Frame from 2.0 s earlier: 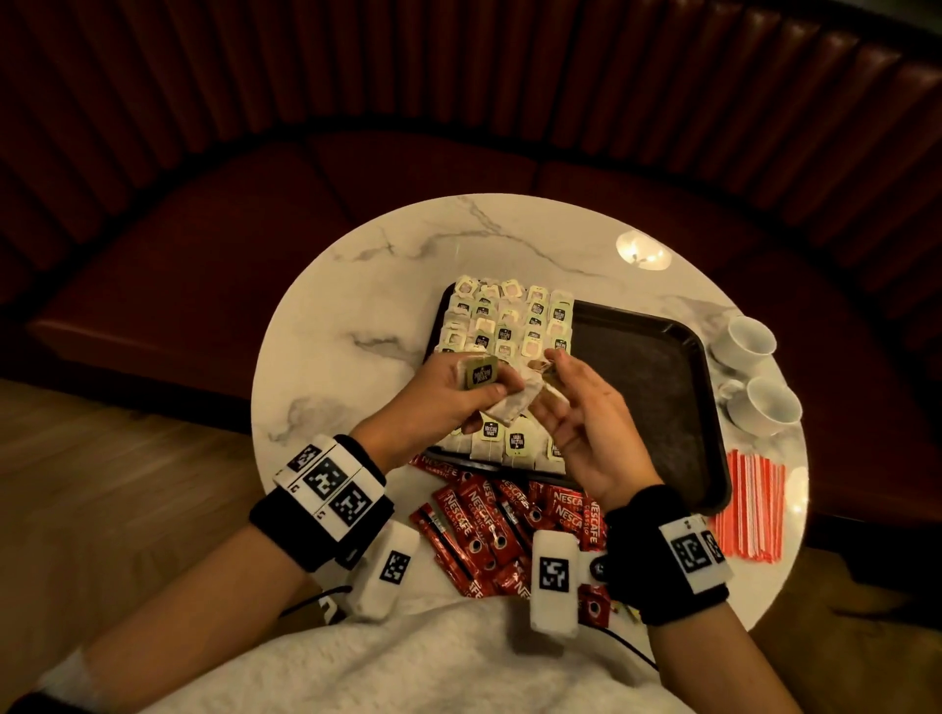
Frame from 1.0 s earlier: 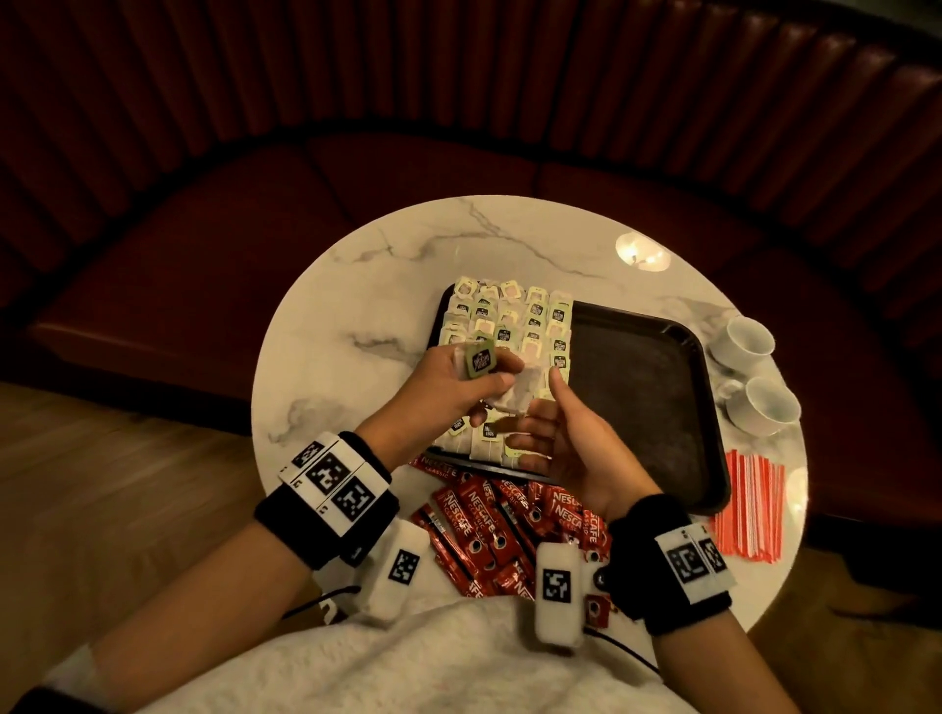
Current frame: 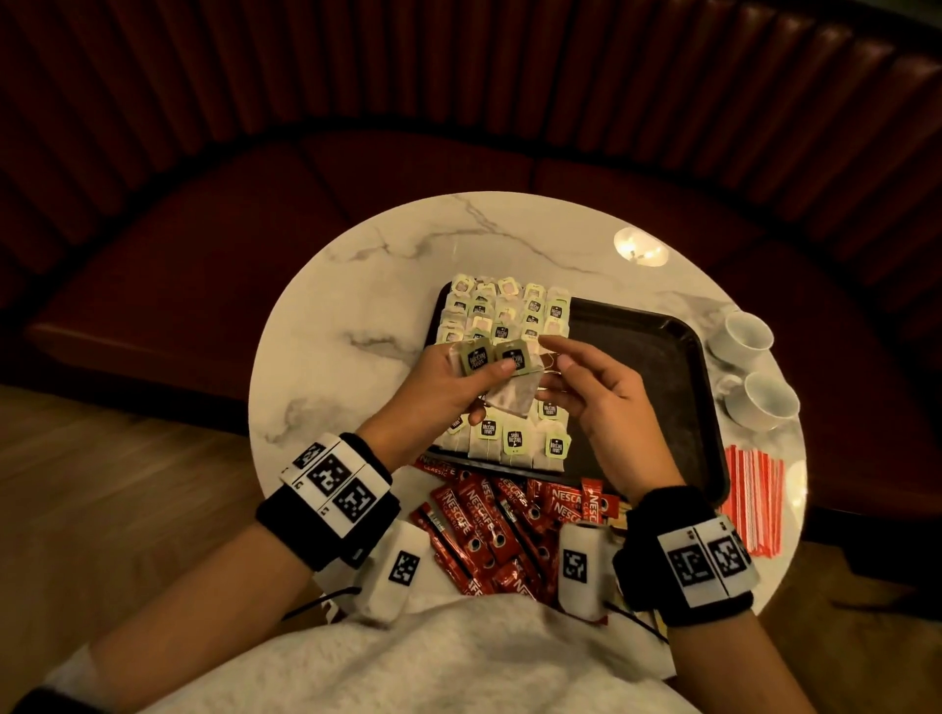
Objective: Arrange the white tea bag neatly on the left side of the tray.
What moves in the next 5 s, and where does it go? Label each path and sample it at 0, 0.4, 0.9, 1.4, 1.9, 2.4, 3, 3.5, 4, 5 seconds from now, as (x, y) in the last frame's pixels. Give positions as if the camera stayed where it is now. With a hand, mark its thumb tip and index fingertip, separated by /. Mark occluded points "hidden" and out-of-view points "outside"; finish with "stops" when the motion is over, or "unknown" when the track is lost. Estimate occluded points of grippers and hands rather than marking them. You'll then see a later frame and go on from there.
white tea bag with green tag: (512, 383) (516, 386) (516, 371) (521, 368) (508, 356) (515, 346) (510, 336) (517, 331) (523, 344) (539, 341)
white tea bag with green tag: (474, 358) (475, 364) (467, 353) (467, 357) (456, 340) (462, 339) (454, 328) (461, 328) (464, 330) (458, 323)
left hand: (507, 364)/(515, 364) (514, 370)/(521, 365) (512, 361)/(516, 350) (514, 366)/(517, 352) (502, 346)/(493, 332) (508, 346)/(508, 334) (503, 339)/(496, 320) (511, 337)/(501, 319) (516, 347)/(510, 319) (512, 332)/(513, 319)
right hand: (559, 358)/(538, 337) (555, 364)/(549, 357) (546, 379)/(541, 370) (547, 368)/(535, 341) (531, 376)/(520, 370) (526, 377)/(539, 372) (533, 368)/(538, 361) (530, 374)/(541, 371) (558, 356)/(556, 344) (556, 362)/(563, 340)

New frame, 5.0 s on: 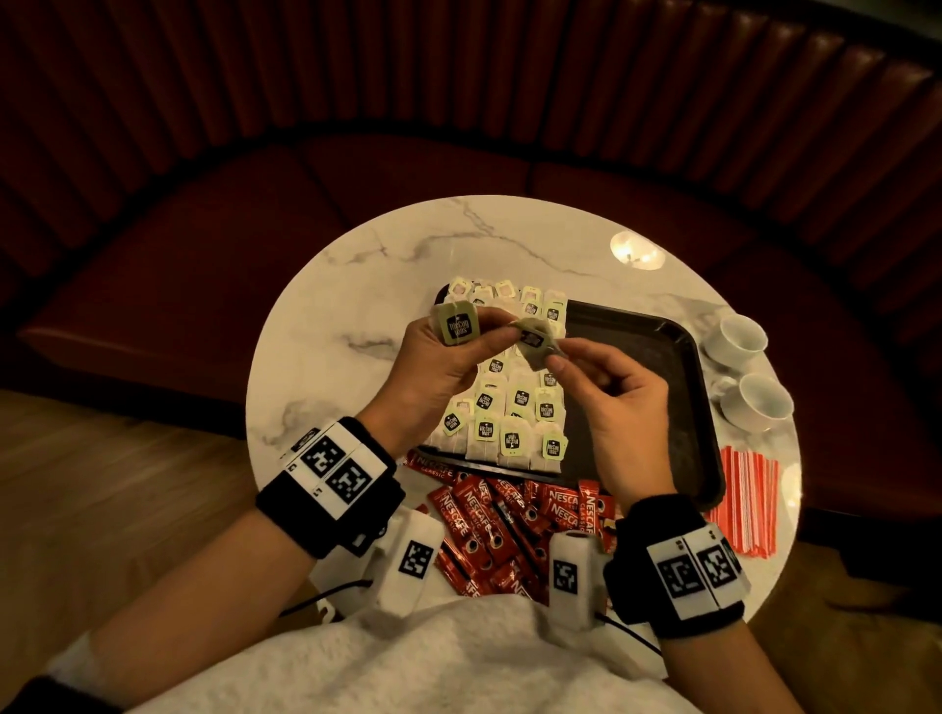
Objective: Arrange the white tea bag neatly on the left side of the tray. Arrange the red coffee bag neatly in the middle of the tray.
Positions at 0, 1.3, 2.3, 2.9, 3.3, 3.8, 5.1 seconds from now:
white tea bag with green tag: (536, 342) (456, 423) stops
white tea bag with green tag: (456, 324) (396, 393) (453, 363) (438, 414) (430, 422) stops
pile of red Nescafe sachets: (500, 529) (500, 529) (500, 529) (500, 529) (500, 529) (500, 529) (521, 556)
left hand: (509, 333)/(510, 320) (400, 355)/(413, 367) (430, 361)/(437, 346) (407, 422)/(407, 411) (406, 430)/(408, 426) (413, 453)/(417, 446) (472, 578)/(476, 543)
right hand: (553, 363)/(560, 341) (462, 432)/(469, 421) (466, 367)/(464, 361) (447, 424)/(452, 416) (443, 430)/(433, 411) (510, 410)/(501, 407) (565, 562)/(542, 533)

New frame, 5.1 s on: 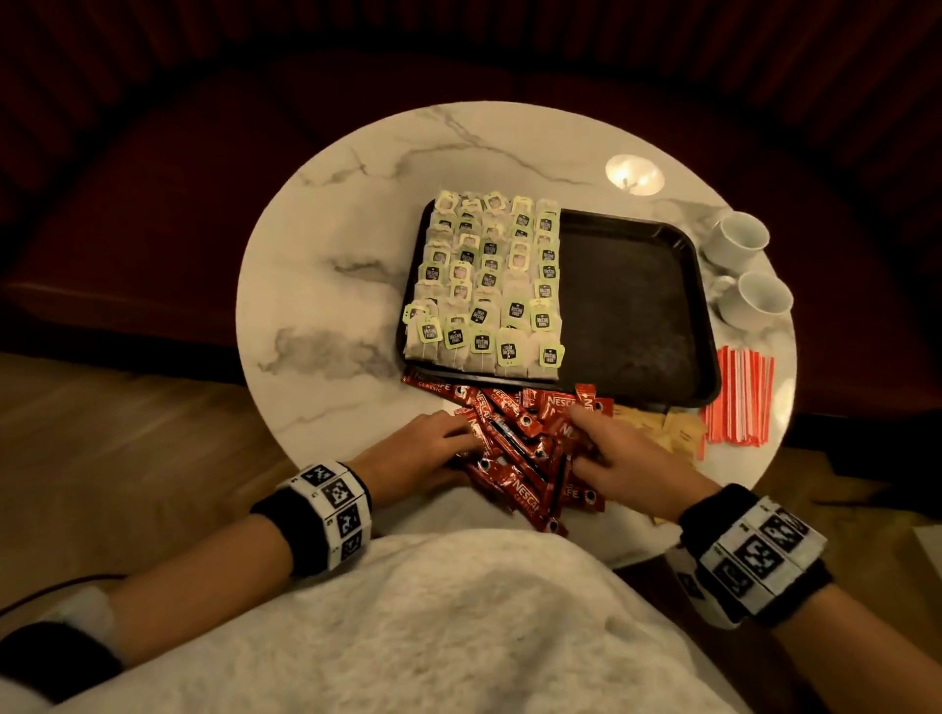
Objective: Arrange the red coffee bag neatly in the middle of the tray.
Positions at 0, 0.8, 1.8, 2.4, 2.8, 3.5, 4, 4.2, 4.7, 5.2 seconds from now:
pile of red Nescafe sachets: (521, 445) (500, 440) (507, 449) (516, 437) (502, 439) (504, 424) (543, 438) stops
bunch of red Nescafe sachets: hidden hidden hidden hidden hidden hidden (495, 331) (524, 307) (528, 300) (527, 273)
left hand: (476, 479)/(478, 450) (424, 465)/(401, 452) (478, 513)/(490, 482) (460, 492)/(482, 463) (451, 454)/(433, 424) (437, 460)/(448, 439) (509, 344)/(505, 344) (548, 292)/(539, 292) (546, 279)/(556, 287) (548, 234)/(546, 250)
right hand: (565, 457)/(541, 432) (509, 486)/(519, 466) (517, 410)/(510, 396) (541, 497)/(566, 491) (530, 453)/(524, 449) (510, 478)/(499, 445) (549, 344)/(535, 345) (527, 318)/(517, 310) (515, 328)/(521, 293) (565, 278)/(569, 270)

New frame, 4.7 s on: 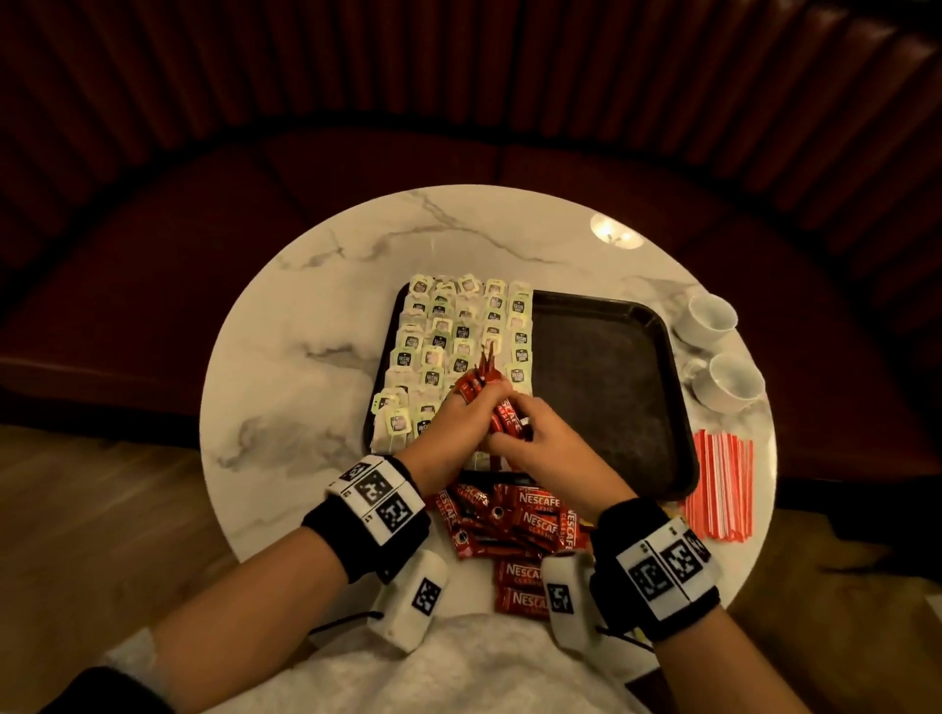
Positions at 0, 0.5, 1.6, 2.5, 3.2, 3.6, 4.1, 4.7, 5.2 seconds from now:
bunch of red Nescafe sachets: (492, 400) (490, 373) (450, 378) (444, 386) (453, 361) (461, 344) (474, 342) (476, 358) (458, 371)
red Nescafe sachet: hidden (519, 365) (560, 322) (555, 314) (562, 304) stops
red Nescafe sachet: hidden hidden hidden hidden hidden (506, 350) (555, 330) (553, 350) (566, 325)
left hand: (510, 378)/(519, 387) (509, 336)/(511, 347) (479, 362)/(468, 353) (471, 367)/(460, 358) (477, 339)/(476, 340) (493, 322)/(487, 323) (513, 332)/(507, 325) (517, 360)/(507, 349) (496, 370)/(485, 363)
right hand: (477, 432)/(485, 391) (527, 380)/(532, 370) (578, 319)/(581, 317) (569, 317)/(565, 313) (547, 316)/(535, 309) (519, 371)/(518, 353) (577, 346)/(574, 332) (587, 344)/(583, 335) (582, 331)/(578, 319)

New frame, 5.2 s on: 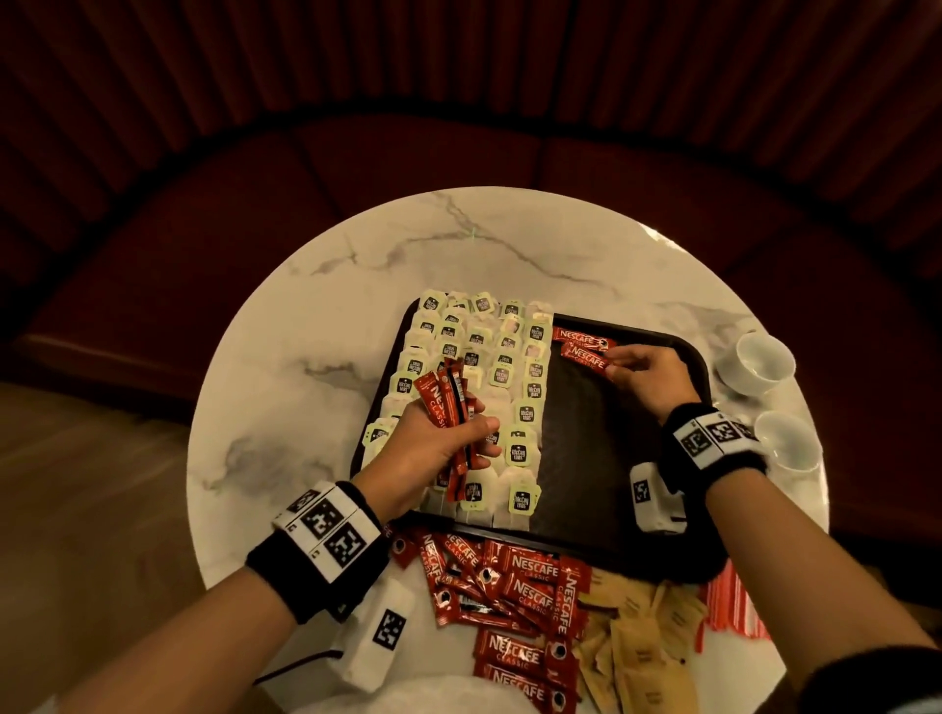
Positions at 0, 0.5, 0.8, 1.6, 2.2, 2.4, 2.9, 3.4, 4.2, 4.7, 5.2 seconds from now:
bunch of red Nescafe sachets: (452, 417) (443, 417) (443, 415) (483, 405) (487, 402) (476, 385) (483, 392) (463, 401) (447, 409) (501, 403) (481, 376)
red Nescafe sachet: hidden hidden hidden (520, 396) (566, 376) (535, 408) (565, 413) (608, 384) (583, 363) stops
red Nescafe sachet: hidden hidden hidden hidden hidden hidden hidden hidden hidden (524, 394) (562, 403)
left hand: (494, 420)/(485, 408) (483, 420)/(473, 409) (486, 415)/(473, 406) (533, 421)/(509, 392) (528, 413)/(512, 399) (517, 394)/(509, 375) (521, 400)/(517, 392) (504, 387)/(497, 391) (460, 355)/(475, 391) (544, 416)/(536, 400) (526, 380)/(517, 370)
right hand: (606, 367)/(603, 352) (594, 364)/(595, 352) (591, 351)/(593, 340) (536, 383)/(527, 386) (547, 392)/(528, 377) (537, 420)/(516, 401) (578, 418)/(554, 398) (634, 387)/(630, 378) (604, 347)/(605, 348) (511, 390)/(514, 394) (544, 405)/(535, 373)

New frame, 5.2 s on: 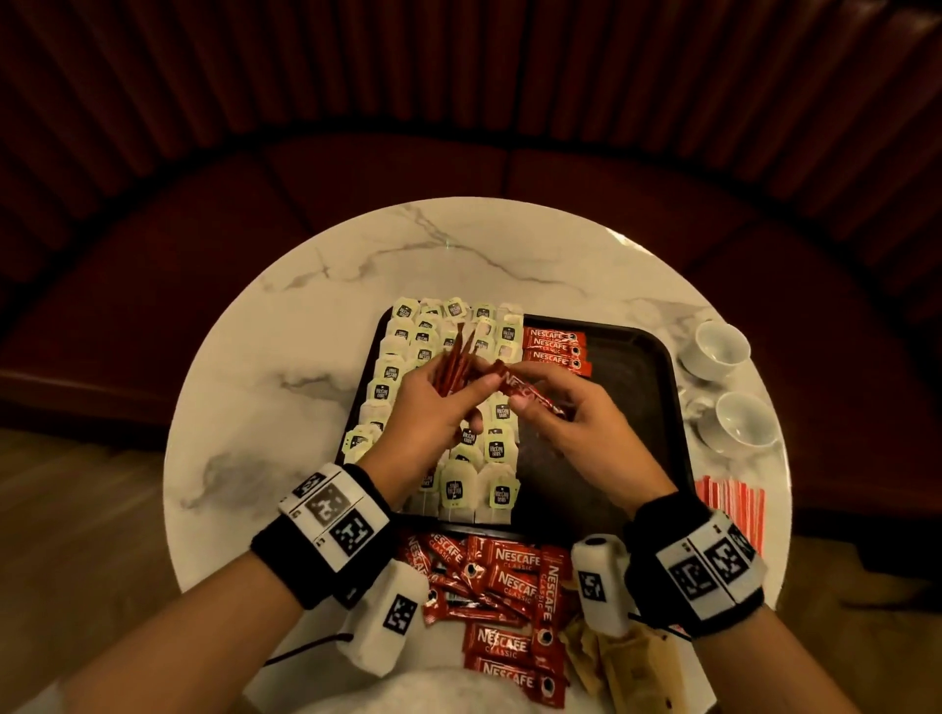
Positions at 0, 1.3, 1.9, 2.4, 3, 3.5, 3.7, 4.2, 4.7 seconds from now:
bunch of red Nescafe sachets: (453, 374) (429, 411) (432, 411) (433, 380) (428, 371) (423, 375) (422, 392) (410, 399) (413, 400)
red Nescafe sachet: (530, 392) (555, 373) stops
red Nescafe sachet: hidden hidden hidden (454, 406) (496, 393) (553, 378) (583, 395) (561, 385) (554, 390)
left hand: (497, 375)/(488, 366) (463, 391)/(463, 394) (465, 390)/(466, 395) (439, 344)/(460, 375) (472, 356)/(466, 366) (463, 360)/(456, 375) (455, 372)/(456, 390) (442, 382)/(440, 398) (443, 378)/(449, 398)
right hand: (515, 396)/(504, 367) (576, 368)/(587, 368) (581, 361)/(593, 354) (455, 433)/(459, 424) (528, 397)/(510, 432) (590, 385)/(580, 377) (609, 394)/(603, 392) (583, 390)/(598, 385) (583, 376)/(589, 373)

